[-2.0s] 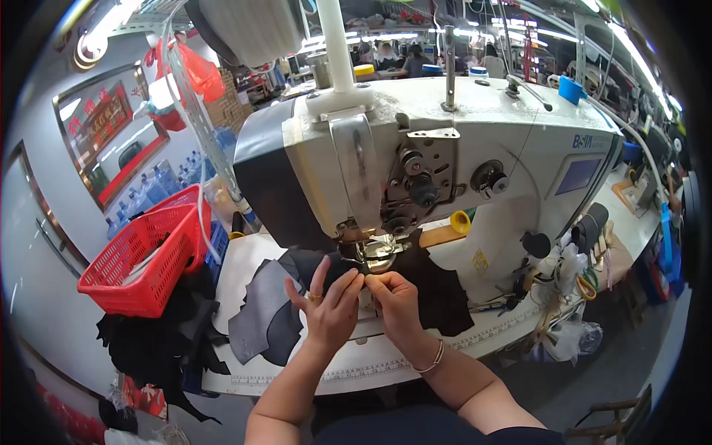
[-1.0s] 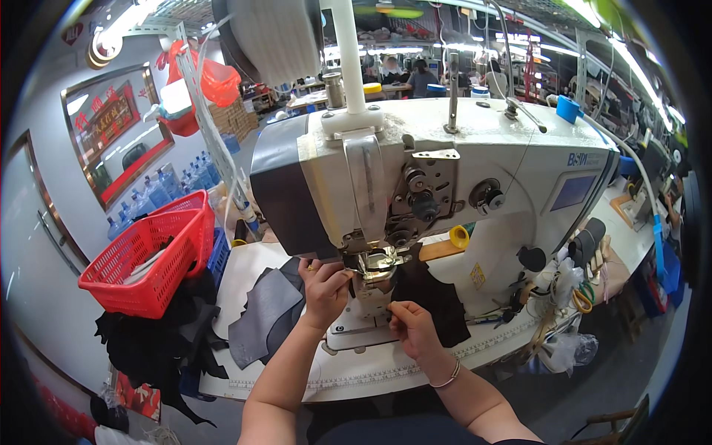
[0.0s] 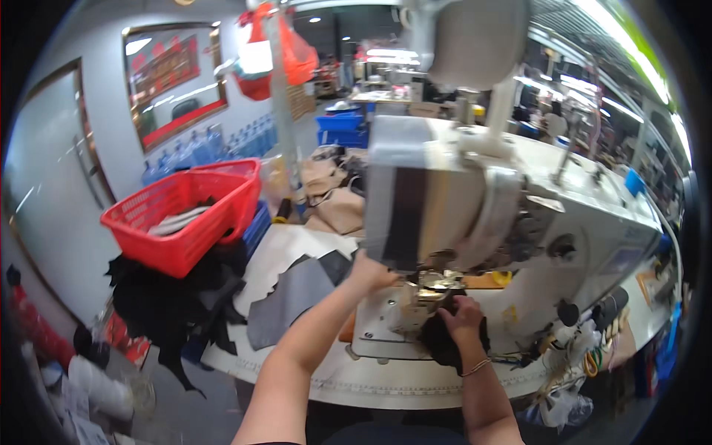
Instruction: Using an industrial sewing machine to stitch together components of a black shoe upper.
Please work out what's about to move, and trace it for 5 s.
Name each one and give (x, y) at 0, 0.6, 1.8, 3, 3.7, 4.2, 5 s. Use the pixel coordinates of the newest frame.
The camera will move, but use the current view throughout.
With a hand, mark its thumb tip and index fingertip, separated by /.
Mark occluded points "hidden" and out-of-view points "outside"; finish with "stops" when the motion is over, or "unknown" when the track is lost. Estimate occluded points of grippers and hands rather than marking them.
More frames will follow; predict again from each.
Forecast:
leather piece with peel-off backing: (284, 303) (285, 301) (292, 299) (347, 320) (347, 326) (347, 350) (325, 364)
dark brown leather panel: (447, 332) (453, 347) (456, 339) stops
left hand: (394, 259)/(393, 258) (331, 299)/(328, 265) (299, 280)/(296, 263) (332, 336)/(350, 318) (329, 337)/(349, 325) (349, 352)/(355, 325) (339, 328)/(343, 328)
right hand: (441, 311)/(454, 300) (468, 350)/(469, 331) (407, 366)/(409, 361) (363, 318)/(360, 320) (362, 323)/(359, 326) (361, 329)/(361, 328) (350, 334)/(356, 336)

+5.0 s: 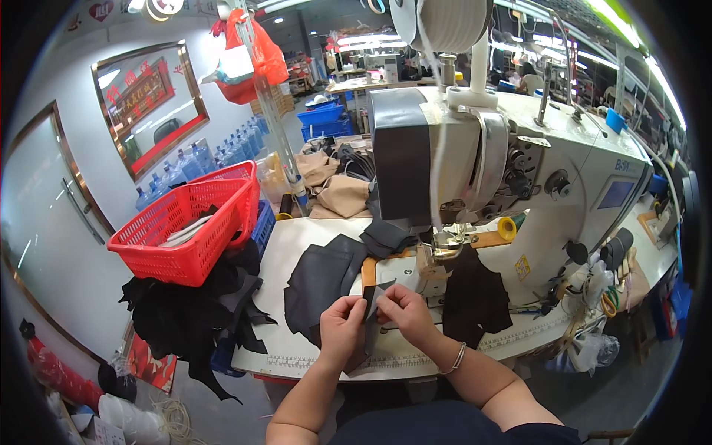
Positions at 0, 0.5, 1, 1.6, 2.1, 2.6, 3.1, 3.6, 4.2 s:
leather piece with peel-off backing: (363, 328) (349, 292) (407, 298) (241, 331) (236, 320) (236, 320) hidden hidden hidden
translucent backing sheet: (377, 303) (389, 299) (521, 382) hidden hidden hidden hidden hidden hidden
dark brown leather panel: (475, 295) (475, 295) (475, 295) (468, 306) (489, 304) (444, 306) (410, 289) hidden hidden
black leather panel: (318, 285) (318, 285) (318, 285) (318, 285) (336, 294) (504, 367) (447, 320) (443, 306) (438, 303)
left hand: (364, 302)/(368, 302) (301, 276)/(305, 276) (307, 249)/(315, 253) (280, 282)/(270, 270) (335, 302)/(334, 288) (381, 299)/(386, 283) (397, 289)/(376, 283) (390, 288)/(387, 279) (390, 291)/(384, 284)
right hand: (376, 304)/(382, 306) (420, 318)/(429, 324) (564, 391)/(568, 390) (465, 279)/(480, 274) (499, 277)/(499, 273) (422, 265)/(425, 257) (409, 293)/(406, 285) (407, 296)/(407, 288) (404, 298)/(402, 290)

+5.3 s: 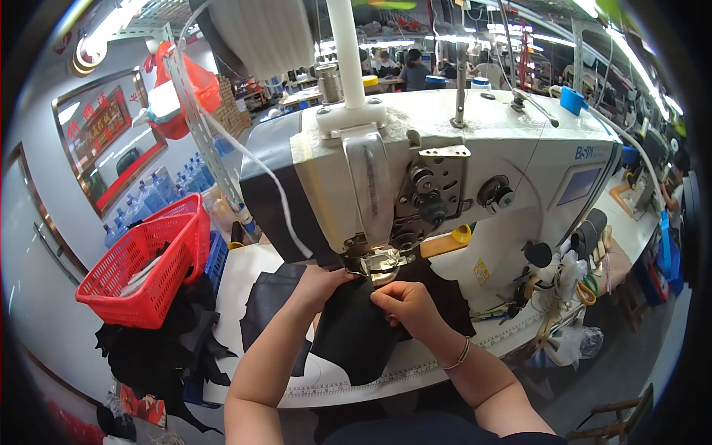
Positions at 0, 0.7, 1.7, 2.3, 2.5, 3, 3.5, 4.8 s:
black leather panel: (356, 330) (365, 329) (378, 342) (374, 345) (374, 342) (368, 329) (357, 319) (342, 302)
left hand: (351, 275)/(354, 259) (336, 305)/(310, 280) (373, 368)/(366, 346) (376, 374)/(366, 349) (376, 367)/(370, 347) (362, 338)/(353, 313) (343, 304)/(346, 286) (365, 321)/(358, 309)
right hand: (375, 297)/(373, 302) (394, 336)/(398, 328) (422, 358)/(426, 355) (431, 367)/(436, 364) (433, 357)/(438, 353) (418, 335)/(425, 334) (396, 319)/(401, 319) (387, 307)/(388, 312)

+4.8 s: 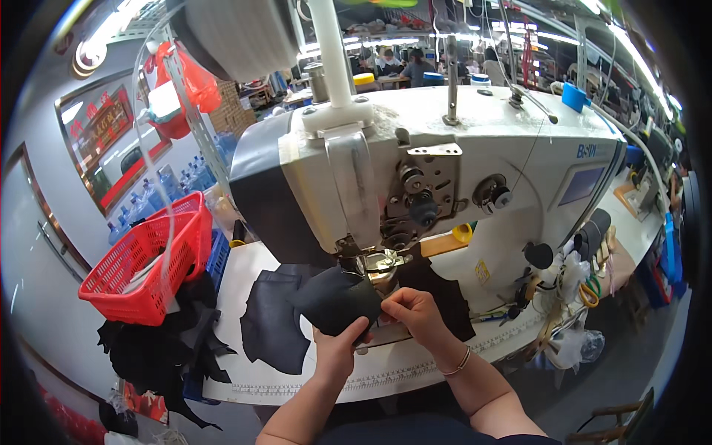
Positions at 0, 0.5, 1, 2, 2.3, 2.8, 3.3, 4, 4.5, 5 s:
black leather panel: (336, 300) (321, 288) (315, 282) (317, 254) (318, 260) (318, 260) (318, 260) (318, 260) (318, 260) hidden
dark brown leather panel: (442, 294) (442, 294) (442, 294) (432, 303) (433, 300) (431, 329) (355, 323) (339, 319) hidden hidden
black leather panel: (271, 323) (271, 323) (271, 323) (271, 323) (284, 322) (287, 325) (275, 351) (315, 361) (330, 351) (350, 329)
left hand: (362, 320)/(356, 307) (347, 292)/(344, 282) (340, 269)/(339, 267) (337, 255)/(342, 252) (292, 290)/(291, 273) (289, 296)/(287, 282) (246, 315)/(254, 306) (329, 314)/(318, 308) (345, 304)/(341, 298) (351, 273)/(354, 264)
right hand: (384, 306)/(386, 311) (374, 288)/(371, 295) (389, 301)/(388, 307) (423, 252)/(428, 251) (430, 243)/(435, 247) (485, 301)/(481, 289) (362, 294)/(366, 286) (347, 316)/(350, 309) (359, 308)/(359, 307) (372, 297)/(371, 304)

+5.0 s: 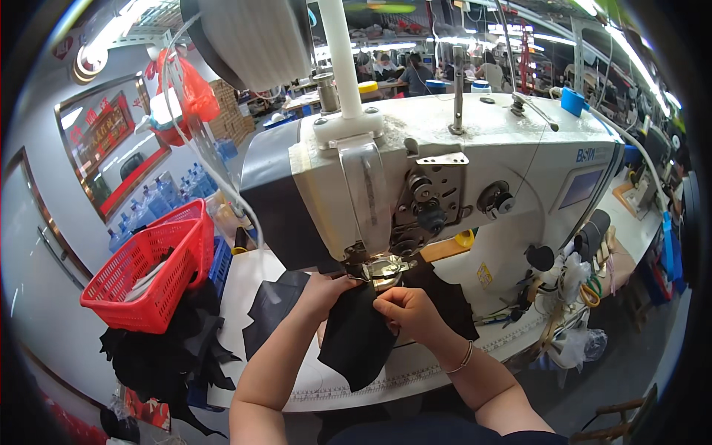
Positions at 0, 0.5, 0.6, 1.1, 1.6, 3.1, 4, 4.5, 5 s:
black leather panel: (356, 336) (356, 337) (355, 336) (371, 344) (374, 354) (374, 355) (370, 335) (355, 322) (340, 309)
left hand: (355, 280)/(358, 271) (355, 276)/(358, 266) (355, 280)/(358, 268) (355, 372)/(367, 360) (371, 369)/(372, 356) (372, 379)/(366, 358) (362, 341)/(359, 321) (344, 308)/(348, 294) (368, 327)/(366, 316)
right hand: (376, 304)/(375, 310) (376, 304)/(376, 309) (378, 311)/(379, 314) (392, 353)/(395, 345) (396, 323)/(388, 319) (427, 373)/(427, 372) (420, 337)/(421, 336) (397, 322)/(397, 324) (387, 317)/(388, 319)

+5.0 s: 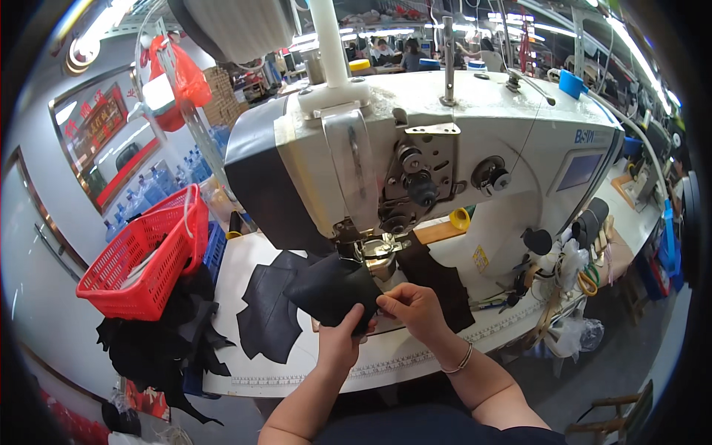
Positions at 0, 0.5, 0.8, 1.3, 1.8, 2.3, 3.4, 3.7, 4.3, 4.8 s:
black leather panel: (332, 291) (325, 279) (324, 271) (316, 262) (319, 261) (302, 318) (278, 325) (253, 187) (323, 228) (323, 228)
dark brown leather panel: (437, 280) (437, 280) (437, 280) (437, 280) (437, 280) (437, 280) (437, 280) (437, 280) (446, 289) (458, 265)
left hand: (361, 310)/(359, 299) (348, 288)/(344, 276) (357, 281)/(352, 277) (350, 263)/(349, 262) (345, 264)/(346, 254) (324, 342)/(317, 321) (295, 347)/(291, 325) (283, 180)/(282, 174) (275, 265)/(271, 255) (286, 282)/(293, 269)
right hand: (380, 300)/(382, 303) (371, 283)/(369, 288) (368, 281)/(365, 287) (382, 291)/(379, 296) (400, 297)/(397, 302) (364, 346)/(358, 341) (344, 368)/(339, 359) (385, 362)/(383, 355) (423, 243)/(425, 237) (484, 238)/(486, 238)

